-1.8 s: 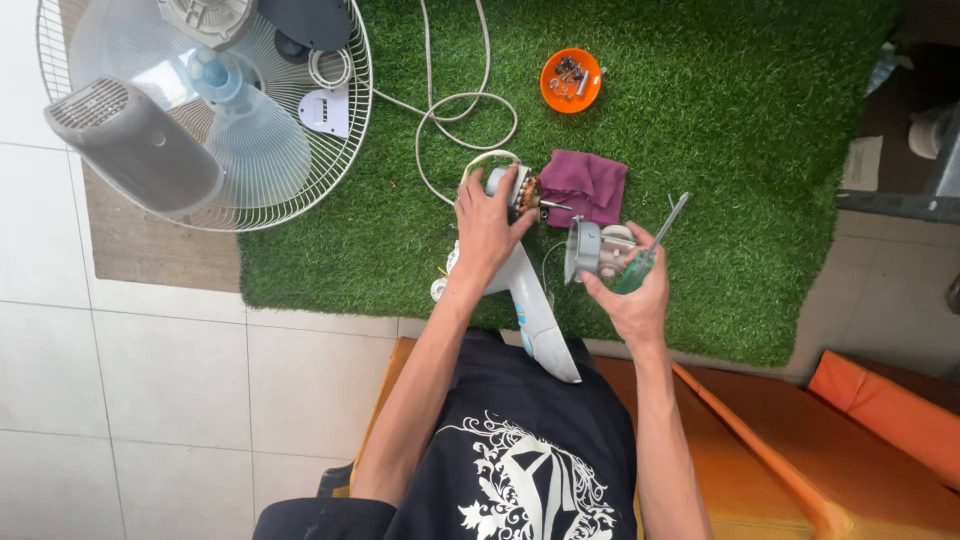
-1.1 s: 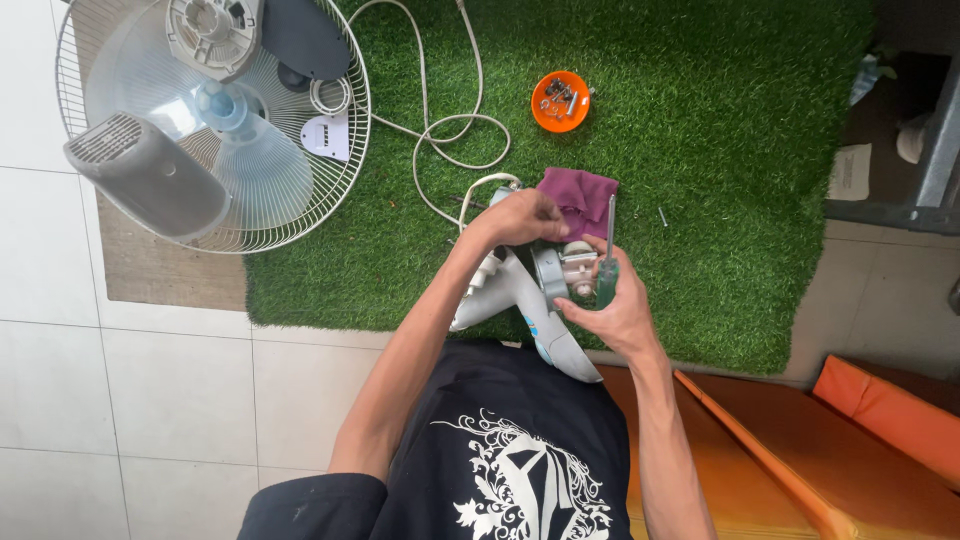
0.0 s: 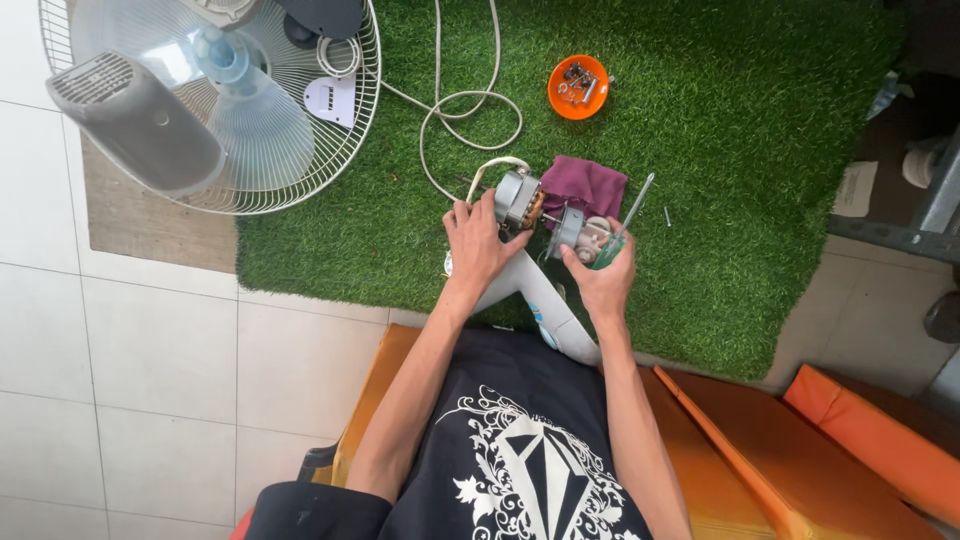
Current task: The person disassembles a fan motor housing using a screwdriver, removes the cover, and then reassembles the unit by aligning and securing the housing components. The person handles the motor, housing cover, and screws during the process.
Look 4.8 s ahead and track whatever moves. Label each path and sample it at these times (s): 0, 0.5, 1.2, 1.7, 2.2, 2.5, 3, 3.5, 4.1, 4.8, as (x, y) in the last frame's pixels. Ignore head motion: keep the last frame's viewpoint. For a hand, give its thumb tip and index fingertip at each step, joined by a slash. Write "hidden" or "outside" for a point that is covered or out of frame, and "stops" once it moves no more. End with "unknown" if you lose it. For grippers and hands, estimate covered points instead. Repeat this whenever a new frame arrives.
fan motor with attached grey stand: (518, 199) (503, 200) (486, 184) (488, 181) (483, 182) (484, 179) (494, 184) (482, 182) stops
grey motor cover with white gearbox: (579, 237) (562, 219) (527, 184) (528, 176) (515, 177) (514, 174) (575, 195) (510, 183) (528, 179) (515, 183)
green-handled screwdriver: (621, 229) (596, 220) (539, 193) (562, 189) (542, 183) (540, 179) (624, 185) (537, 193) (577, 160) (580, 166)
left hand: (530, 237)/(493, 191) (507, 234)/(474, 186) (484, 211)/(459, 184) (480, 204)/(460, 189) (482, 208)/(462, 194) (486, 206)/(466, 189) (482, 208)/(465, 188) (484, 208)/(462, 183) stops
right hand: (564, 249)/(609, 220) (539, 238)/(595, 201) (510, 216)/(545, 188) (508, 211)/(553, 179) (506, 214)/(539, 174) (506, 209)/(539, 172) (552, 213)/(621, 170) (500, 219)/(537, 184) (505, 208)/(567, 158) (512, 207)/(554, 146)

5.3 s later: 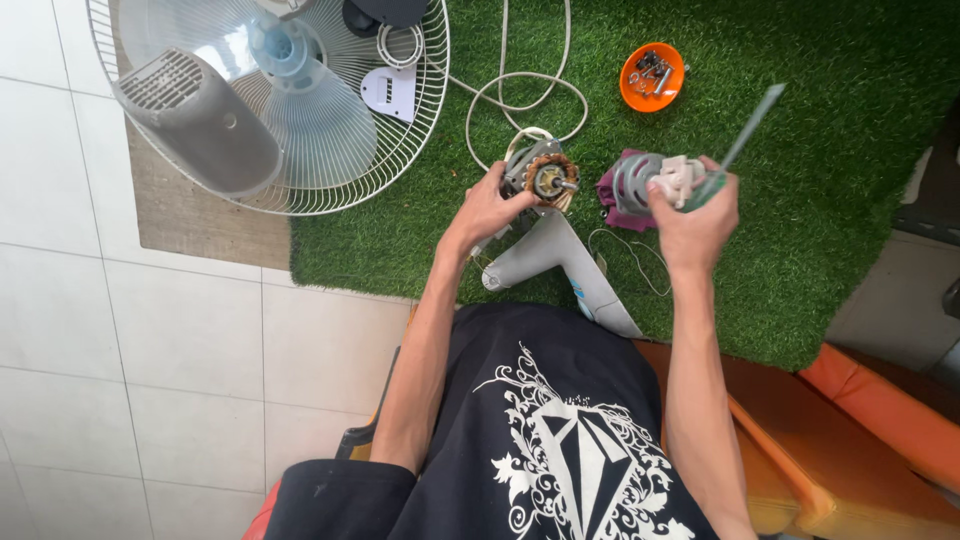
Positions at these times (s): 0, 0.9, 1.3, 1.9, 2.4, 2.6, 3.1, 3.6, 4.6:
fan motor with attached grey stand: (545, 177) (524, 186) (514, 194) (534, 195) (548, 199) (549, 201) (550, 204) (540, 195) (528, 183)
grey motor cover with white gearbox: (654, 183) (643, 194) (635, 192) (635, 189) (669, 186) (669, 186) (669, 186) (645, 189) (595, 198)
green-handled screwdriver: (725, 162) (621, 202) (666, 170) (669, 163) (616, 141) (618, 137) (619, 134) (709, 166) (696, 189)
left hand: (532, 201)/(514, 173) (510, 204)/(500, 168) (500, 210)/(499, 174) (514, 215)/(518, 173) (528, 223)/(526, 179) (531, 227)/(527, 181) (532, 229)/(523, 181) (522, 219)/(512, 180) (535, 211)/(506, 170)
right hand: (652, 190)/(698, 168) (618, 236)/(627, 222) (625, 206)/(670, 189) (623, 194)/(638, 190) (583, 172)/(594, 169) (583, 177)/(596, 172) (582, 179)/(600, 167) (648, 193)/(702, 184) (604, 227)/(656, 208)

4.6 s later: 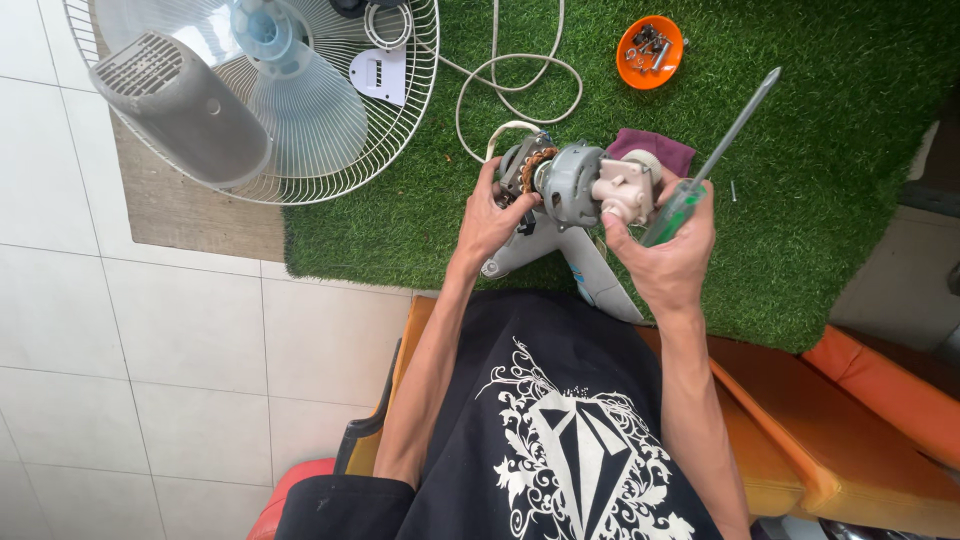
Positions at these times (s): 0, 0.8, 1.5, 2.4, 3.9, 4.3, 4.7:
fan motor with attached grey stand: (525, 170) (530, 161) (545, 156) (536, 160) (549, 169) (555, 165) (561, 163)
grey motor cover with white gearbox: (594, 186) (595, 177) (592, 170) (565, 186) (586, 183) (601, 178) (612, 175)
green-handled screwdriver: (701, 175) (672, 158) (664, 173) (681, 138) stops
left hand: (533, 198)/(502, 156) (544, 192)/(503, 143) (553, 195)/(519, 137) (541, 212)/(522, 146) (537, 163)/(533, 130) (549, 178)/(542, 145) (569, 204)/(551, 155)
right hand: (603, 215)/(658, 195) (602, 209)/(634, 158) (589, 206)/(638, 151) (652, 157)/(595, 153) (581, 206)/(602, 163) (601, 190)/(615, 155) (621, 177)/(625, 169)

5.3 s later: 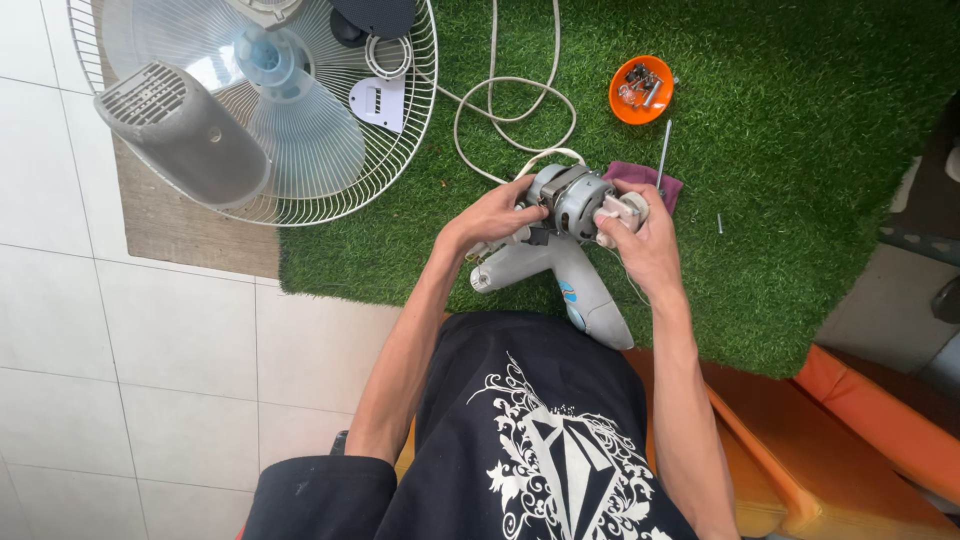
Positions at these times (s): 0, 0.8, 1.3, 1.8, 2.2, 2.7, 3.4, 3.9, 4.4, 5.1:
fan motor with attached grey stand: (550, 191) (545, 184) (547, 183) (548, 187) (549, 181) (546, 185) (541, 180) (538, 189) (537, 187) (529, 186)
grey motor cover with white gearbox: (595, 207) (584, 200) (586, 200) (584, 202) (582, 199) (579, 201) (567, 193) (570, 209) (561, 209) (555, 206)
left hand: (544, 214)/(547, 183) (567, 221)/(532, 182) (567, 219)/(530, 184) (539, 181)/(534, 176) (538, 186)/(535, 177) (536, 178)/(531, 172) (531, 182)/(521, 161) (526, 200)/(528, 160) (521, 200)/(523, 161) (541, 219)/(517, 162)
right hand: (597, 219)/(612, 187) (581, 216)/(605, 184) (583, 209)/(610, 188) (585, 209)/(611, 191) (588, 211)/(612, 191) (579, 207)/(607, 184) (565, 191)/(601, 170) (613, 158)/(594, 164) (581, 142)/(544, 169) (578, 149)/(546, 165)

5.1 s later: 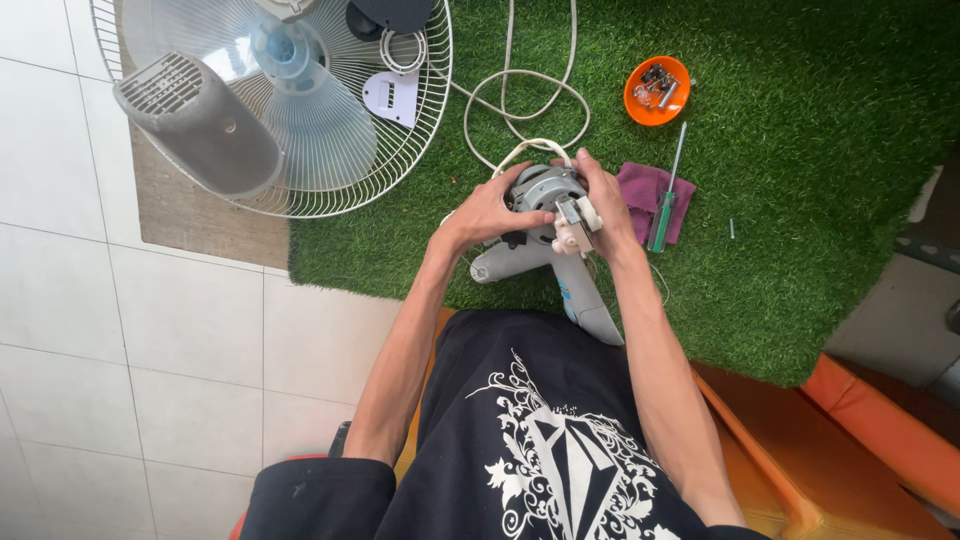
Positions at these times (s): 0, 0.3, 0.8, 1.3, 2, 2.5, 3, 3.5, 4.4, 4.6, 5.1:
fan motor with attached grey stand: (537, 189) (535, 187) (531, 181) (530, 182) (534, 183) (534, 195) (542, 169) (572, 135) (597, 167) (584, 179) (586, 179)
grey motor cover with white gearbox: (562, 210) (561, 206) (554, 197) (552, 197) (559, 196) (556, 228) (559, 214) (586, 172) hidden hidden hidden
left hand: (548, 224)/(526, 163) (546, 217)/(534, 172) (546, 198)/(529, 169) (544, 199)/(528, 171) (536, 203)/(522, 168) (538, 250)/(522, 177) (543, 234)/(521, 143) (567, 195)/(556, 121) (556, 228)/(562, 222) (562, 166)/(561, 148) (577, 139)/(579, 135)
right hand: (588, 153)/(555, 167) (589, 150)/(557, 165) (566, 148)/(566, 154) (580, 151)/(562, 162) (593, 155)/(568, 164) (572, 172)/(554, 172) (575, 160)/(570, 129) (639, 140)/(605, 116) (604, 150)/(607, 136) (596, 157)/(592, 150) (612, 140)/(591, 158)

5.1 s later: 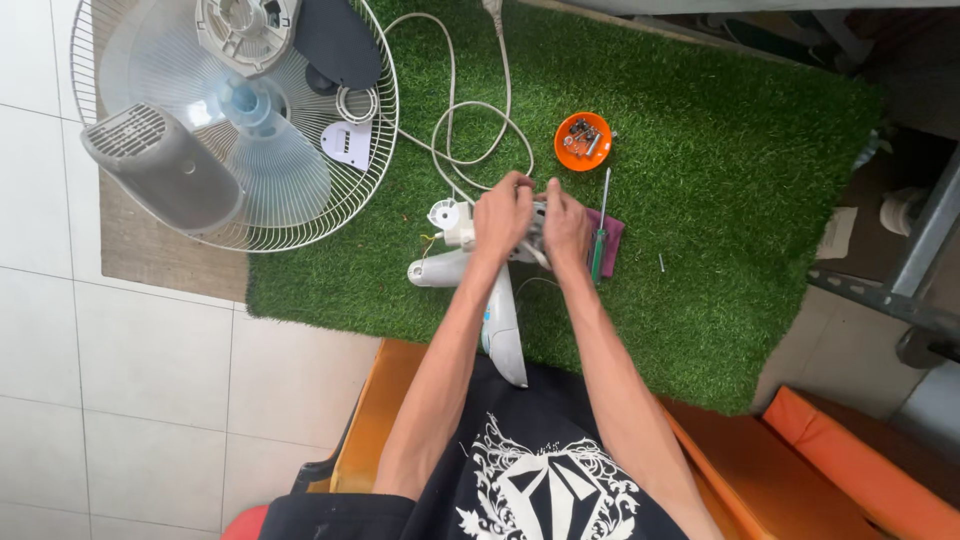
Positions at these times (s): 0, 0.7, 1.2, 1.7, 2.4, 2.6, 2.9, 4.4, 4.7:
fan motor with attached grey stand: (535, 219) (544, 222) (541, 222) (543, 224) (538, 227) (534, 218) (528, 218) (524, 175) (521, 165)
grey motor cover with white gearbox: hidden hidden hidden hidden hidden (546, 245) (550, 253) (552, 185) (551, 173)
left hand: (525, 183)/(527, 180) (544, 171)/(537, 195) (545, 171)/(532, 196) (547, 174)/(532, 183) (539, 290)/(533, 221) (530, 267)/(515, 202) (538, 276)/(510, 194) (508, 167)/(522, 146) (519, 167)/(516, 143)
right hand: (557, 184)/(540, 200) (560, 192)/(557, 199) (559, 190)/(554, 197) (563, 192)/(559, 194) (555, 168)/(550, 183) (583, 199)/(549, 201) (592, 218)/(558, 209) (548, 171)/(579, 159) (554, 138)/(565, 153)

